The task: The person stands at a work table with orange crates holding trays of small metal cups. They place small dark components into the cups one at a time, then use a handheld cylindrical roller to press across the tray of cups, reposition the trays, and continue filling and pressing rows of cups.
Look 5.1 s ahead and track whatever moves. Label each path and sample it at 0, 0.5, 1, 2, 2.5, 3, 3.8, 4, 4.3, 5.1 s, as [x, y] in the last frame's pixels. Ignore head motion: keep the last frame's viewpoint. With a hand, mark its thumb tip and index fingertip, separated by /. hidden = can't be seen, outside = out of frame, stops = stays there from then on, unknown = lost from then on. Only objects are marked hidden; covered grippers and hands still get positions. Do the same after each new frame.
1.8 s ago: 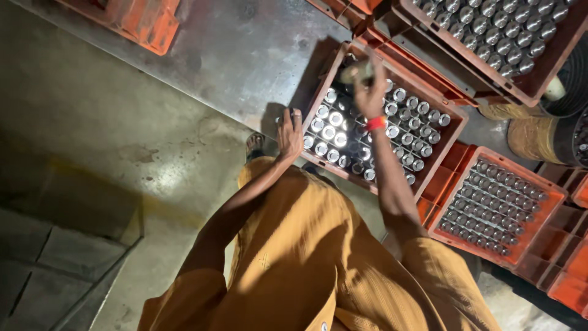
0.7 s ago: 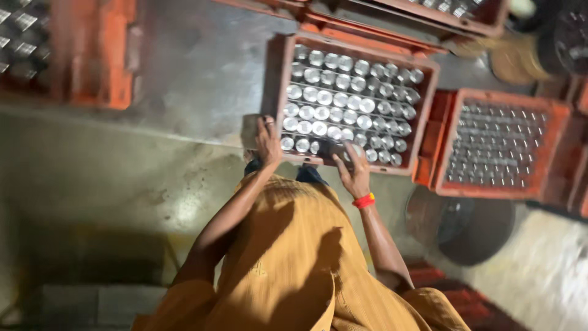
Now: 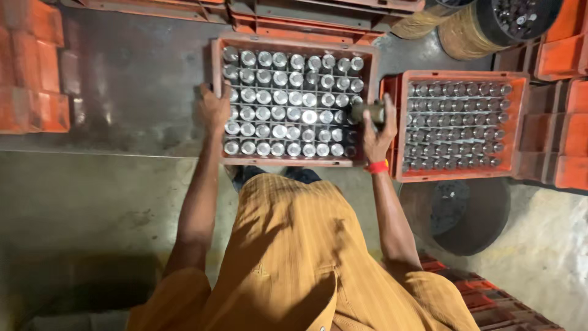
pale cylindrical roller: [367, 113] [346, 73] [532, 8] [505, 16] stops
orange crate of metal cups: [293, 103] [289, 104] [277, 111] [282, 107] [284, 117] [275, 146] [426, 124] [466, 126] [476, 128] [493, 124]
left hand: [228, 79]/[208, 82] [229, 76]/[215, 83] [221, 79]/[204, 89] [222, 79]/[208, 91] [221, 101]/[217, 95] [208, 129]/[204, 135] [370, 119]/[358, 119] [415, 120]/[401, 121] [435, 121]/[417, 120] [246, 116]/[245, 119]
right hand: [366, 111]/[386, 94] [338, 74]/[350, 50] outside [352, 102]/[360, 101] [352, 106]/[353, 116] [339, 132]/[341, 135] [503, 107]/[513, 130] [542, 105]/[554, 117] [552, 102]/[565, 114] [421, 89]/[423, 78]

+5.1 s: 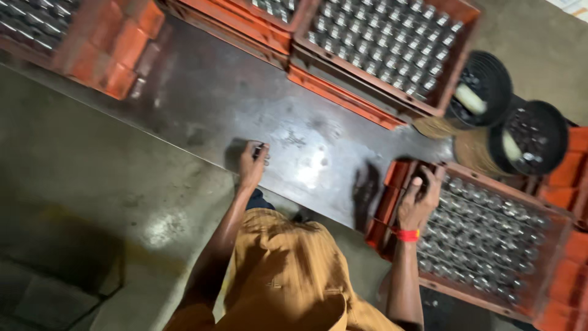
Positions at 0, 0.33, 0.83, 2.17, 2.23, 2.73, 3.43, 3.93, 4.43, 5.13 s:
stack of orange crates of metal cups: [384, 44] [384, 44] [384, 44] [384, 44] [386, 33] [389, 39] [371, 77] [348, 112] [342, 122] [329, 133]
left hand: [267, 144]/[266, 146] [244, 116]/[240, 118] [279, 96]/[278, 82] [283, 109]/[281, 95] [306, 100]/[304, 82] [332, 64]/[330, 42] [307, 92]/[309, 86] [274, 147]/[278, 144] [263, 90]/[249, 79] [271, 122]/[265, 114]
right hand: [420, 176]/[425, 169] [341, 125]/[349, 120] [378, 112]/[396, 104] [395, 102]/[417, 96] [413, 96]/[438, 91] [417, 83]/[417, 93] [404, 128]/[404, 134] [378, 188]/[382, 190] [411, 162]/[424, 162] [411, 165]/[412, 188]

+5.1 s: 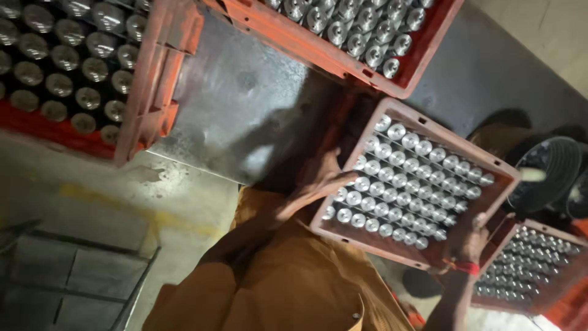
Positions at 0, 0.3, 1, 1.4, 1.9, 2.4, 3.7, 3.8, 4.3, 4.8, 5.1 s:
pale cylindrical roller: [584, 200] [584, 200] [584, 200] [584, 200] [584, 200] [584, 200] [516, 125] [518, 126] [513, 123] stops
stack of orange crates of metal cups: [411, 184] [360, 168] [271, 124] [263, 123] [263, 123] [263, 123] [263, 123] [263, 123] [263, 123] [258, 117] [263, 118]
round tub of black components: [537, 173] [537, 173] [537, 173] [537, 173] [526, 164] [460, 79] stops
round tub of dark brown components: [579, 198] [579, 198] [579, 198] [579, 198] [579, 198] [579, 198] [520, 136] [519, 138] [539, 130] stops
left hand: [352, 177]/[336, 152] [298, 149]/[288, 130] [244, 187]/[238, 180] [266, 179]/[261, 172] [274, 175]/[261, 167] [251, 173]/[239, 162] [286, 181]/[284, 174] [292, 186]/[291, 180] [277, 195]/[273, 184] [182, 157]/[183, 156] [185, 159]/[182, 158]
right hand: [482, 210]/[472, 221] [436, 205]/[419, 214] [365, 153]/[350, 147] [433, 168]/[437, 164] [496, 140]/[516, 145] [563, 134]/[579, 135] [493, 118]/[498, 115] [496, 118]/[505, 116] [421, 104]/[425, 100] [333, 163]/[336, 144] [339, 168]/[339, 151]

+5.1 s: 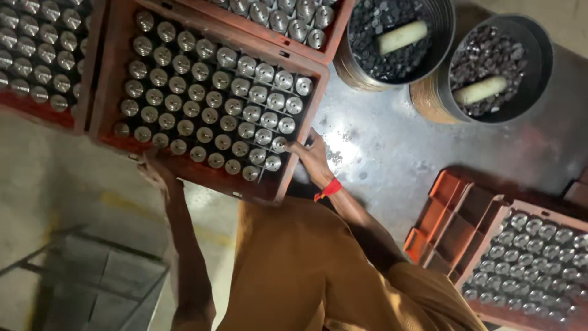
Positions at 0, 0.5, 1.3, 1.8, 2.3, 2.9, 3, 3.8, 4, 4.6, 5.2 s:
stack of orange crates of metal cups: [211, 99] [258, 119] [248, 121] [228, 119] [268, 128] [264, 135] [264, 132] [262, 128] stops
handful of small dark components: hidden hidden hidden hidden hidden hidden hidden hidden hidden [324, 130] [267, 163]
left hand: [152, 143]/[155, 144] [195, 171]/[194, 170] [179, 97]/[166, 85] [151, 86]/[149, 80] [184, 103]/[182, 93] [197, 102]/[199, 95] [198, 104]/[197, 97] [191, 98]/[178, 89] [167, 100]/[157, 97] [268, 126]/[287, 125] [274, 133]/[292, 138]
right hand: [288, 147]/[292, 132] [332, 163]/[332, 153] [343, 149]/[343, 143] [319, 151]/[314, 145] [343, 164]/[337, 161] [385, 43]/[411, 27] [370, 45]/[398, 19] [381, 24]/[391, 23] [384, 18]/[393, 20] [334, 112]/[330, 116] [250, 155]/[253, 149]

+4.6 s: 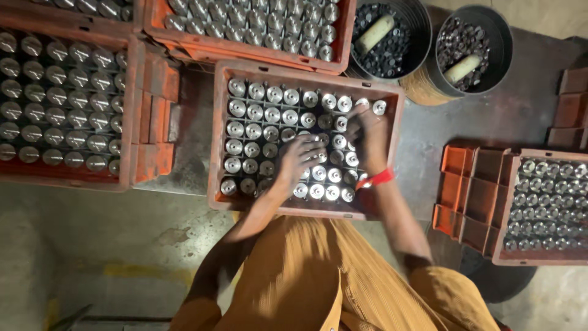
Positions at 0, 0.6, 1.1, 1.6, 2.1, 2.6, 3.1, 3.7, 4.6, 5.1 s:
handful of small dark components: [356, 127] [308, 171] [303, 162] [300, 161] [310, 168] [303, 165] [309, 170] [325, 178] [334, 187] [317, 176]
left hand: [294, 139]/[309, 135] [302, 145]/[319, 146] [302, 145]/[310, 145] [298, 144]/[306, 144] [315, 151]/[318, 151] [305, 144]/[311, 152] [304, 152]/[316, 159] [326, 167]/[336, 163] [336, 173]/[344, 167] [320, 163]/[326, 167]
right hand: [363, 109]/[358, 113] [299, 164]/[299, 158] [359, 133]/[363, 120] [379, 112]/[376, 103] [343, 157]/[346, 148] [372, 129]/[377, 122] [368, 162]/[372, 147] [341, 174]/[342, 164] [343, 182]/[347, 170] [372, 191]/[366, 175]

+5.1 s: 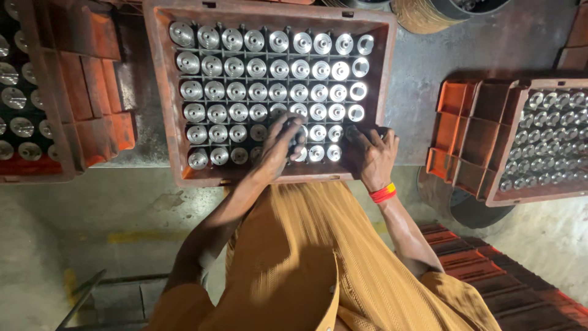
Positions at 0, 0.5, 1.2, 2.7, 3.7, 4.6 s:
handful of small dark components: [297, 137] [306, 135] [286, 135] [282, 132] [303, 140] [316, 154]
left hand: [298, 122]/[306, 125] [308, 123]/[314, 118] [291, 118]/[302, 104] [284, 116]/[291, 116] [302, 128]/[314, 118] [318, 144]/[319, 136]
right hand: [360, 146]/[353, 129] [328, 129]/[328, 117] [336, 77]/[343, 60] [340, 105]/[336, 87] [332, 130]/[334, 118] [326, 160]/[330, 137]

